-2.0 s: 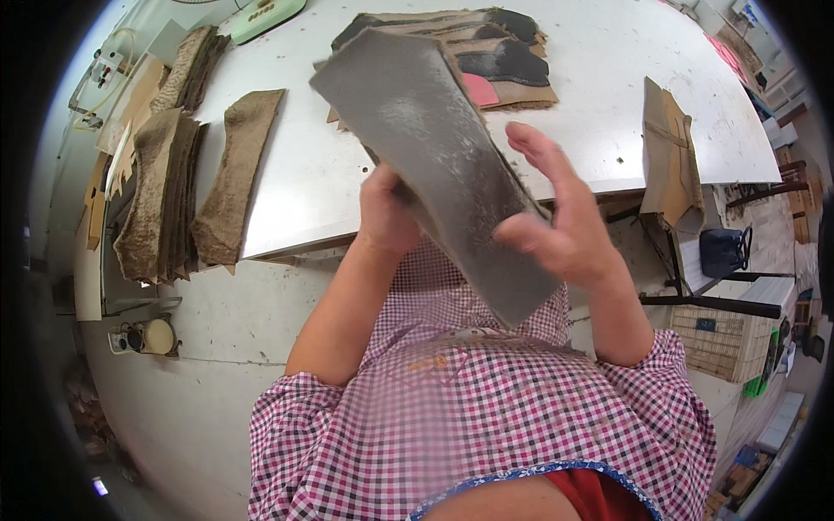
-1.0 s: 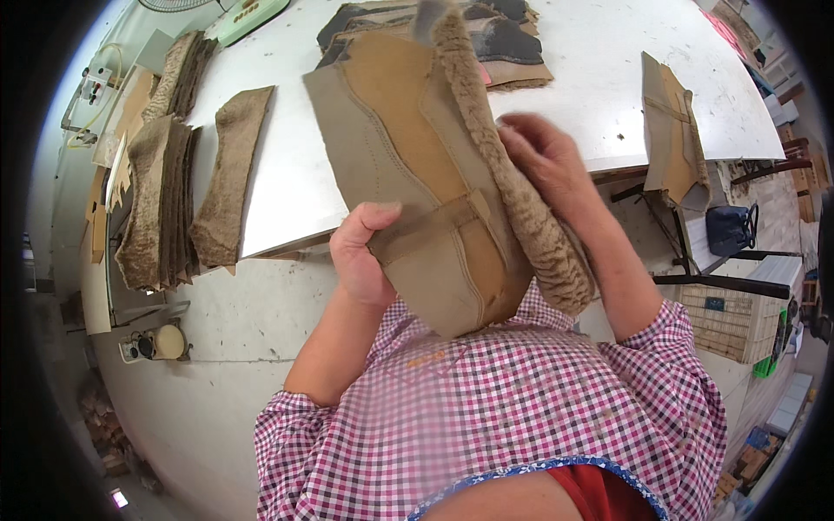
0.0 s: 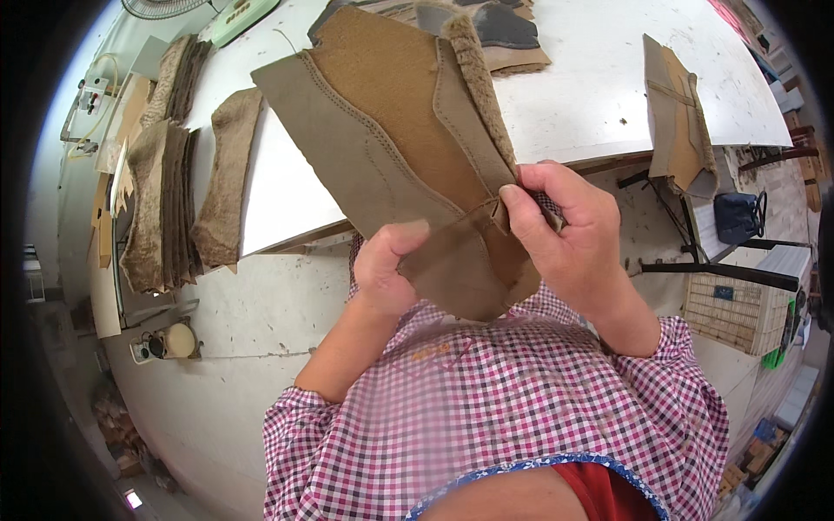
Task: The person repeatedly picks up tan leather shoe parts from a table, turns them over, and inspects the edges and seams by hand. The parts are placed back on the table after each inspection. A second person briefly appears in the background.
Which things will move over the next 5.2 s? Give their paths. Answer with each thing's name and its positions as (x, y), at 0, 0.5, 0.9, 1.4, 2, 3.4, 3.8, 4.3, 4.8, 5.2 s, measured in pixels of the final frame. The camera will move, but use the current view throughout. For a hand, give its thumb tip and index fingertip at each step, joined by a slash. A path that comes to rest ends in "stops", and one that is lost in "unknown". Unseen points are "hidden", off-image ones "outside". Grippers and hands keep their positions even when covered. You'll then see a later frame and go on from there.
tan leather shoe upper with fur lining: (424, 182) (430, 198) (424, 199) (433, 211) (416, 204) (428, 222) (439, 218) (453, 226) (455, 220) (466, 228)
left hand: (411, 233)/(436, 182) (326, 208)/(375, 156) (332, 170)/(373, 133) (337, 201)/(376, 170) (317, 186)/(353, 137) (373, 206)/(399, 168) (392, 207)/(417, 172) (406, 210)/(435, 180) (411, 203)/(448, 177) (423, 205)/(459, 186)
right hand: (510, 196)/(516, 185) (520, 196)/(526, 189) (509, 181)/(501, 162) (500, 97)/(476, 88) (501, 201)/(518, 159) (487, 219)/(500, 208) (485, 207)/(507, 191) (497, 214)/(514, 214) (494, 196)/(515, 182) (508, 217)/(525, 206)

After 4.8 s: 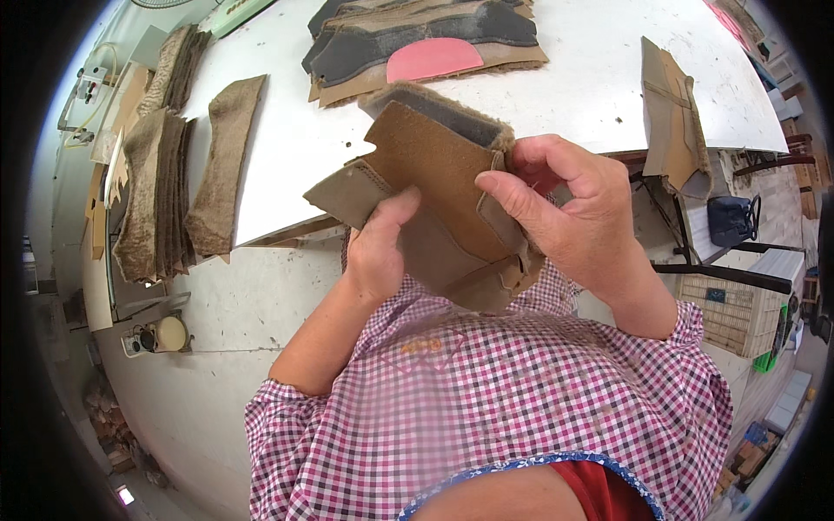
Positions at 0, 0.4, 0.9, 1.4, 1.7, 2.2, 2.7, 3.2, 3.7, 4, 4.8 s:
tan leather shoe upper with fur lining: (450, 208) (460, 217) (472, 216) (495, 151) (506, 175) (452, 145) (425, 135) (369, 141) (374, 135) (392, 131) (397, 140)
left hand: (406, 191)/(443, 167) (419, 193)/(454, 177) (424, 190)/(461, 172) (468, 239)/(491, 189) (488, 312)/(522, 258) (471, 270)/(495, 201) (436, 267)/(462, 187) (412, 232)/(413, 192) (402, 246)/(419, 181) (414, 244)/(431, 191) (433, 231)/(441, 184)
right hand: (489, 185)/(509, 172) (502, 205)/(519, 195) (517, 191)/(550, 204) (567, 50)/(559, 60) (553, 34)/(553, 52) (543, 146)/(506, 167) (504, 143)/(489, 149) (533, 161)/(539, 133) (504, 221)/(513, 197) (510, 223)/(517, 216) (499, 197)/(507, 184)

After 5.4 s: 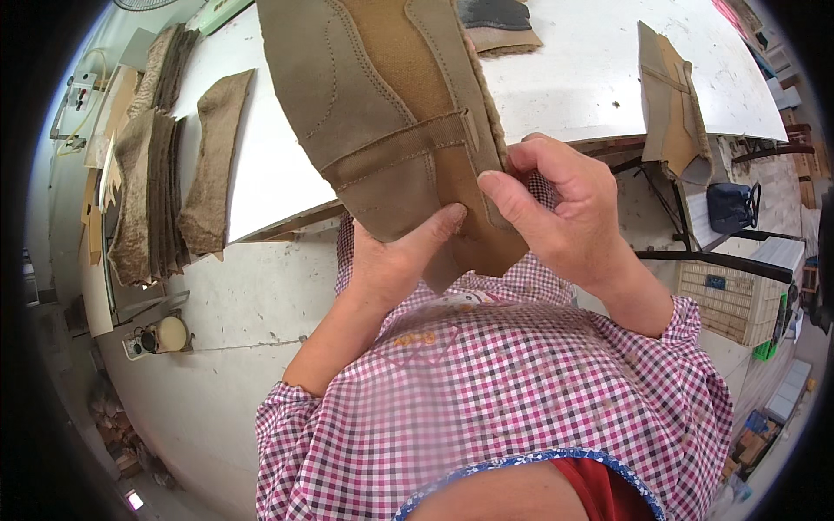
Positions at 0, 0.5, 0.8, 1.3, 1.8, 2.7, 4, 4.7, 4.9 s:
tan leather shoe upper with fur lining: (404, 141) (422, 145) (425, 136) (457, 126) (490, 124) (449, 124) (435, 108) (423, 131) (424, 134)
left hand: (457, 209)/(441, 179) (472, 222)/(456, 186) (479, 225)/(461, 183) (491, 235)/(477, 199) (509, 245)/(498, 211) (459, 211)/(461, 176) (425, 151)/(414, 139) (316, 125)/(311, 129) (316, 129)/(308, 135)
right hand: (491, 186)/(506, 173) (501, 175)/(513, 171) (510, 183)/(516, 177) (529, 174)/(545, 186) (576, 89)/(570, 113) (561, 34)/(528, 58) (423, 80)/(431, 88) (430, 149)/(426, 120) (427, 158)/(429, 121)

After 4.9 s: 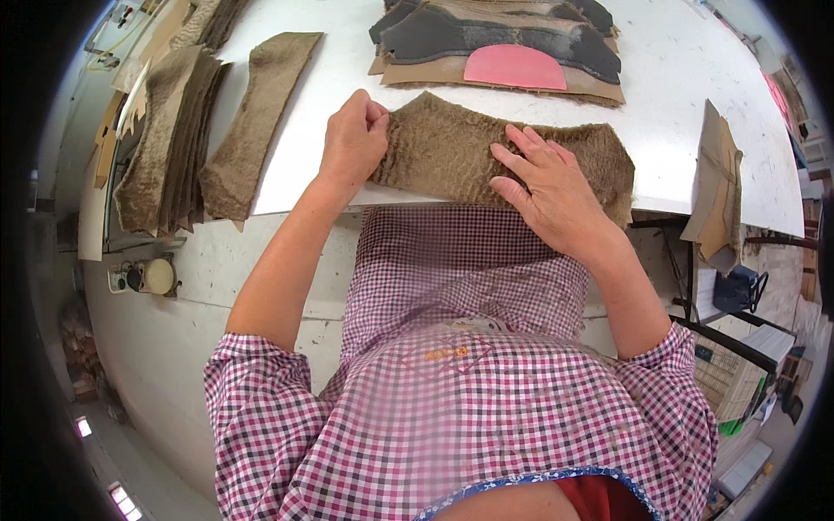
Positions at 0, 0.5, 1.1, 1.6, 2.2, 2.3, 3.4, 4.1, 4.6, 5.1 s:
tan leather shoe upper with fur lining: (498, 156) (558, 147) (521, 151) (254, 77) (264, 76) (279, 76) (254, 127) (253, 115) stops
tan leather shoe upper with fur lining: (508, 53) (508, 53) (508, 53) (508, 53) (508, 53) (508, 53) (508, 53) (493, 49) (518, 150) (468, 135)
left hand: (383, 117)/(373, 120) (433, 101)/(448, 63) (488, 142)/(490, 110) (239, 59)/(255, 74) (243, 50)/(261, 64) (254, 43)/(270, 60) (242, 118)/(232, 114) (519, 118)/(521, 106) (463, 51)/(519, 74) (484, 148)/(500, 131)
right hand: (501, 184)/(506, 146) (463, 176)/(473, 123) (573, 164)/(608, 128) (622, 160)/(623, 142) (613, 162)/(611, 149) (607, 161)/(605, 150) (604, 169)/(601, 158) (539, 47)/(537, 69) (595, 159)/(564, 146) (505, 203)/(512, 175)

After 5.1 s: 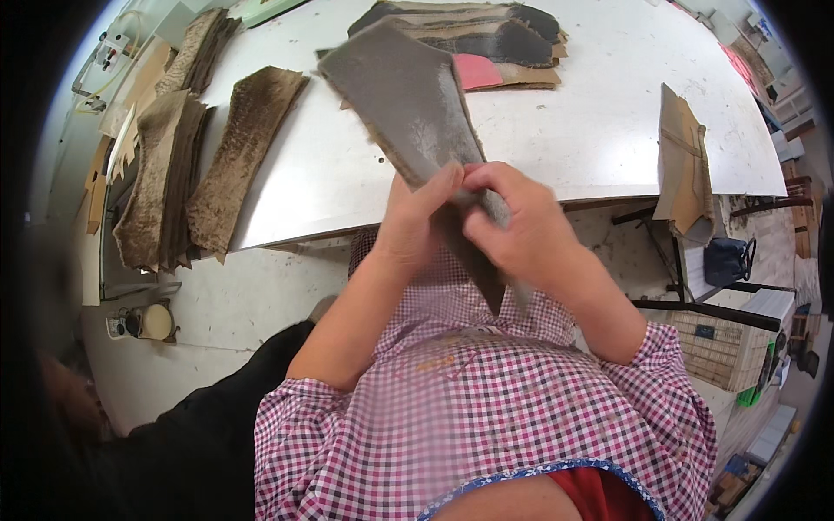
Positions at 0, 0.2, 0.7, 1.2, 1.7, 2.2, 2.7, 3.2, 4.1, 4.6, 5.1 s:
tan leather shoe upper with fur lining: (433, 156) (462, 179) (460, 200) (467, 199) (443, 192) (445, 191) (446, 206) (440, 206) (455, 239) (437, 228) (447, 226)
left hand: (443, 164)/(459, 148) (401, 197)/(430, 184) (377, 208)/(415, 194) (416, 216)/(460, 195) (417, 219)/(461, 183) (419, 236)/(456, 196) (387, 232)/(429, 166) (358, 161)/(402, 132) (390, 213)/(441, 189) (361, 200)/(409, 161) (383, 199)/(425, 177)
right hand: (470, 211)/(474, 186) (554, 184)/(537, 168) (545, 147)/(529, 149) (497, 157)/(489, 157) (532, 193)/(534, 176) (532, 211)/(535, 200) (543, 216)/(544, 209) (515, 226)/(516, 197) (502, 156)/(493, 148) (513, 237)/(533, 208) (515, 239)/(526, 222)

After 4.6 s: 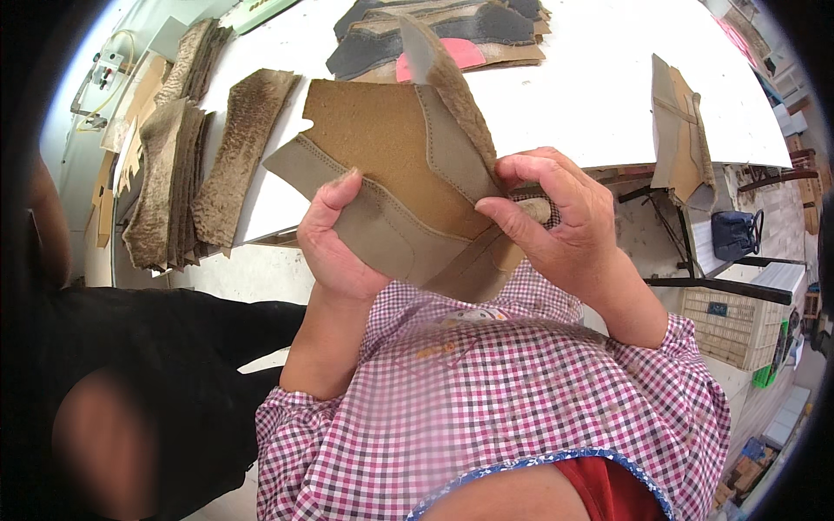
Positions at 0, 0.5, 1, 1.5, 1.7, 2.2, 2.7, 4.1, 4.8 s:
tan leather shoe upper with fur lining: (417, 202) (429, 201) (439, 209) (456, 208) (457, 206) (469, 213) (504, 157) (402, 148) (397, 124)
left hand: (338, 178)/(382, 139) (361, 177)/(400, 153) (377, 179)/(418, 157) (407, 192)/(438, 165) (414, 193)/(442, 165) (429, 199)/(456, 173) (467, 257)/(489, 217) (410, 221)/(424, 167) (413, 229)/(430, 172)
right hand: (489, 204)/(504, 172) (494, 207)/(502, 189) (495, 197)/(506, 186) (497, 203)/(512, 190) (498, 184)/(517, 177) (509, 178)/(537, 198) (572, 61)/(554, 71) (552, 100)/(540, 95) (516, 219)/(526, 196)

